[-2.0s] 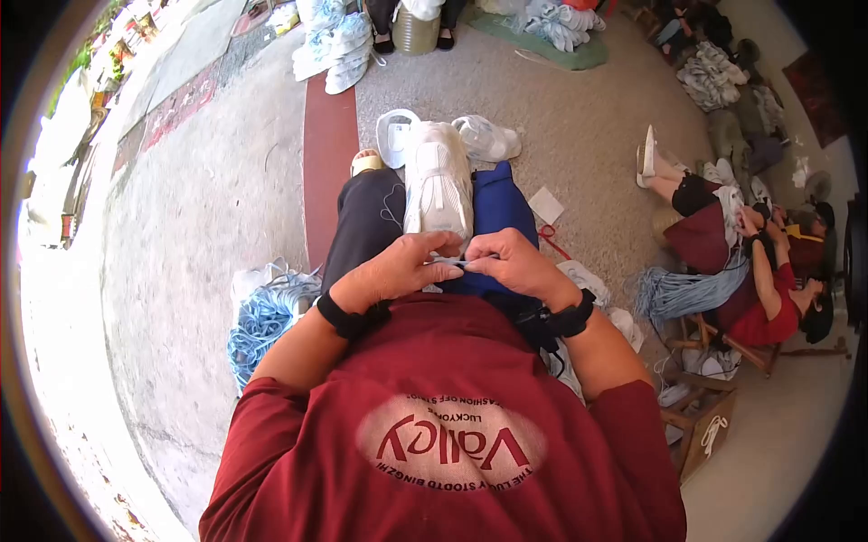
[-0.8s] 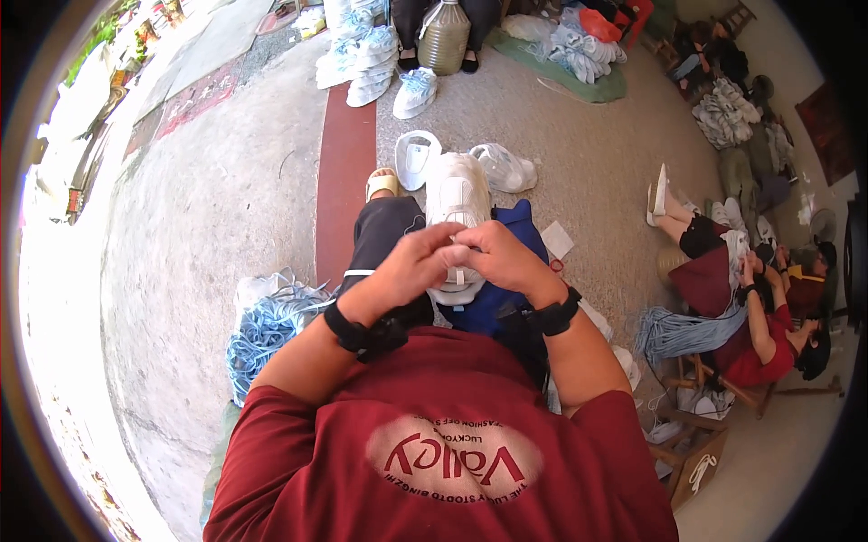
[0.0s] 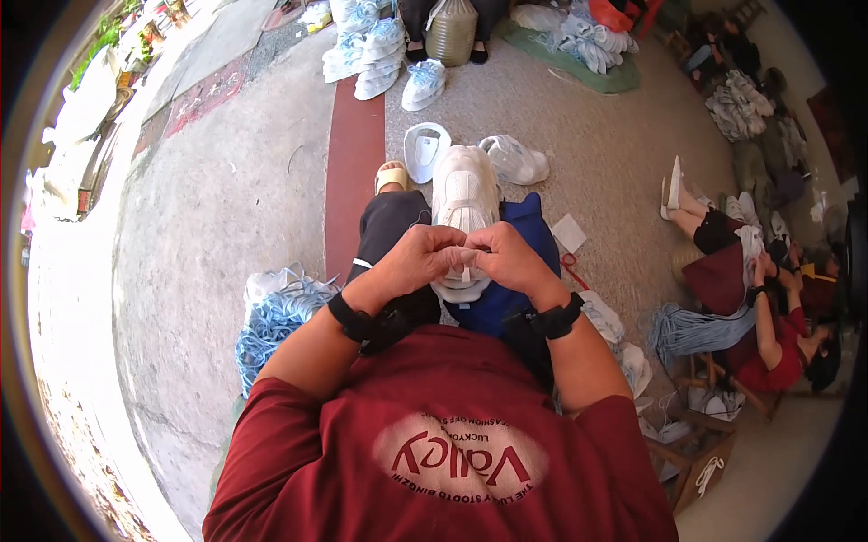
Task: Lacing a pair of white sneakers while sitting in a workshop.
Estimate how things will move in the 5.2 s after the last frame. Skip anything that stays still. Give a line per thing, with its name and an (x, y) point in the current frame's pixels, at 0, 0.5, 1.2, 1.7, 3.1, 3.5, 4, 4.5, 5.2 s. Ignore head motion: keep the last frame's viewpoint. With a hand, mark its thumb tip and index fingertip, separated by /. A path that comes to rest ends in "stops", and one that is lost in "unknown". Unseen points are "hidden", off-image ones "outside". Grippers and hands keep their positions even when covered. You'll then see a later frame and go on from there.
light blue shoelace: (460, 247) (465, 205) (463, 211) (461, 210) (456, 214) (446, 210) (452, 223) (453, 215) (458, 214)
left hand: (468, 252)/(470, 249) (449, 211)/(447, 216) (455, 216)/(450, 218) (449, 218)/(445, 222) (416, 222)/(418, 212) (269, 210)/(275, 209) (156, 276)/(160, 274) (151, 344)/(154, 342) (329, 271)/(327, 281)
right hand: (459, 255)/(467, 262) (478, 208)/(485, 212) (470, 219)/(480, 216) (468, 217)/(480, 217) (492, 214)/(488, 211) (614, 203)/(616, 208) (793, 371)/(791, 380) (591, 231)/(594, 241) (535, 202)/(540, 201)

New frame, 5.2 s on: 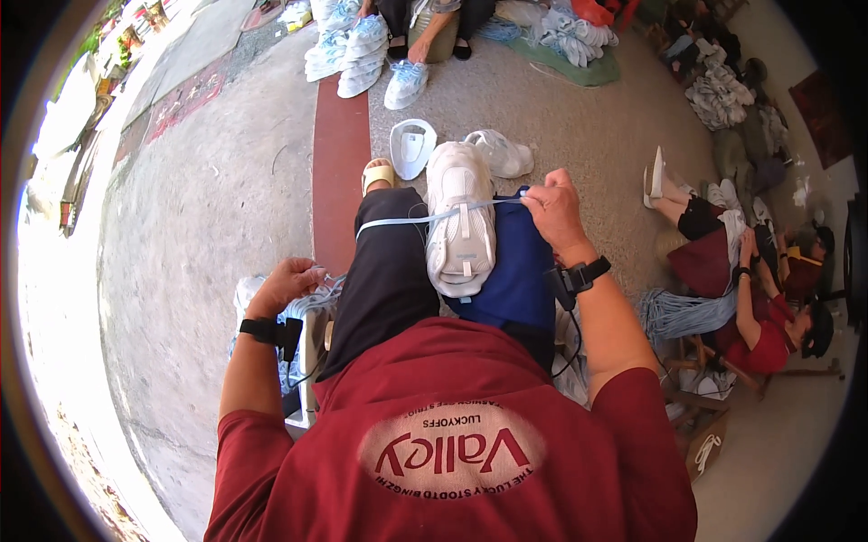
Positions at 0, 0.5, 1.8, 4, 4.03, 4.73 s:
light blue shoelace: (454, 209) (458, 206) (449, 209) (443, 221) (444, 220) (432, 220)
left hand: (326, 271)/(324, 282) (454, 236)/(457, 230) (453, 235)/(459, 227) (438, 261)/(435, 263) (434, 259)/(432, 262) (295, 198)/(302, 200)
right hand: (529, 195)/(534, 194) (479, 195)/(482, 198) (471, 212)/(478, 209) (451, 236)/(466, 252) (451, 233)/(466, 250) (454, 222)/(459, 226)

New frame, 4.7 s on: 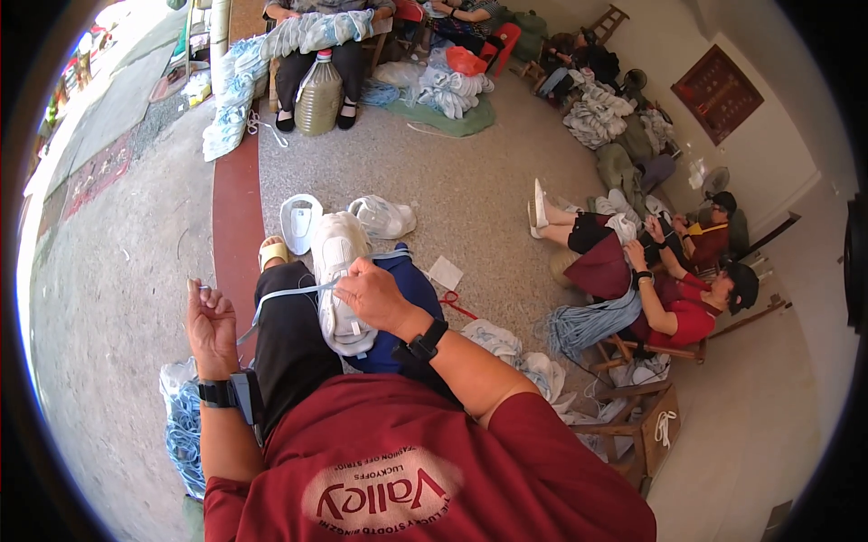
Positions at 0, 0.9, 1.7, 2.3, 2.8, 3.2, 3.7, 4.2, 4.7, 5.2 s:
light blue shoelace: (319, 287) (337, 266) (338, 263) (341, 270) (341, 273) (342, 271) (346, 290) (375, 308) (367, 296) (354, 327)
left hand: (199, 279)/(205, 281) (331, 264)/(327, 265) (334, 268)/(329, 271) (331, 276)/(333, 270) (333, 280)/(333, 277) (330, 279)/(332, 276) (333, 284)/(334, 270) (401, 350)/(416, 332) (375, 289)/(381, 268) (352, 318)/(382, 305)
right hand: (339, 287)/(345, 289) (350, 269)/(347, 261) (342, 260)/(347, 270) (344, 277)/(350, 271) (342, 281)/(348, 274) (349, 277)/(353, 272) (395, 353)/(411, 352) (427, 279)/(406, 313) (376, 280)/(344, 287) (351, 320)/(323, 317)

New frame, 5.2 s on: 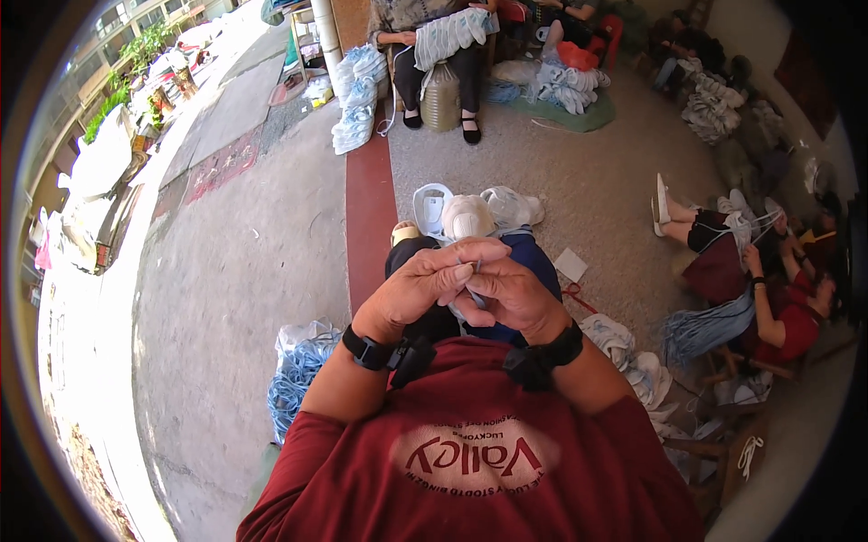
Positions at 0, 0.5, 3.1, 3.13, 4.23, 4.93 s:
light blue shoelace: (473, 278) (472, 253) (471, 229) (465, 255) (460, 280) (454, 282)
white sneaker: (468, 233) (468, 233) (472, 256) stops
left hand: (472, 265)/(500, 261) (463, 286)/(502, 274) (505, 277)/(487, 285) (506, 288)/(486, 294) (495, 306)/(486, 312) (499, 307)/(490, 312)
right hand: (472, 271)/(448, 269) (464, 293)/(443, 293) (303, 200)/(326, 153) (333, 187)/(344, 158) (494, 229)/(493, 226) (477, 228)/(487, 241)

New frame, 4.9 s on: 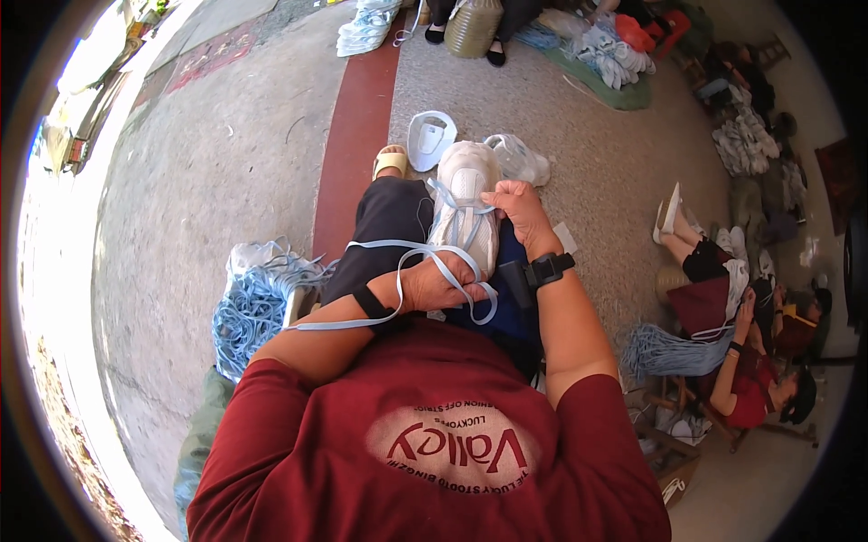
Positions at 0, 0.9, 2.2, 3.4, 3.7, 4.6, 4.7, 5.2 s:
light blue shoelace: (437, 247) (465, 300) (465, 212) (471, 211) (467, 206) stops
left hand: (483, 295)/(470, 294) (495, 440)/(469, 416) (266, 280)/(265, 291) (159, 337)/(159, 338) (158, 357)/(157, 360) (437, 213)/(429, 215) stops
right hand: (480, 188)/(487, 205) (488, 202)/(495, 212) (574, 306)/(580, 303) (693, 403)/(690, 409) (695, 423)/(690, 428) (497, 214)/(499, 215) (493, 213)/(494, 216) (485, 211)/(491, 212)

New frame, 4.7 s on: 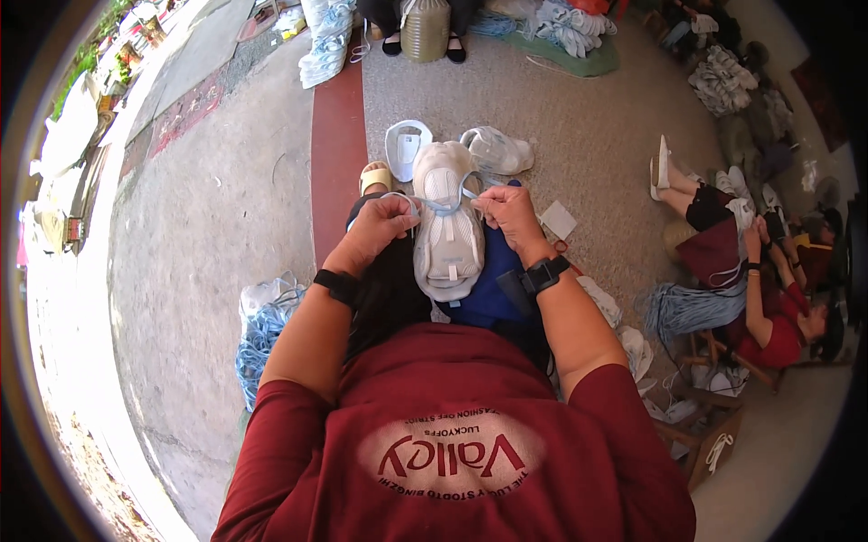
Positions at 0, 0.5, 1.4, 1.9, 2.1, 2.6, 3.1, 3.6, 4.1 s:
left hand: (417, 218)/(409, 222) (416, 220)/(410, 223) (454, 225)/(454, 223) (458, 216)/(452, 217) (451, 261)/(443, 261) (365, 200)/(365, 208) (427, 211)/(425, 207) (428, 211)/(421, 208) (435, 228)/(428, 223)
right hand: (474, 206)/(476, 209) (466, 206)/(472, 206) (466, 217)/(467, 214) (469, 216)/(464, 211) (474, 214)/(470, 212) (441, 228)/(444, 227) (448, 230)/(448, 207) (448, 228)/(446, 208) (442, 220)/(445, 216)

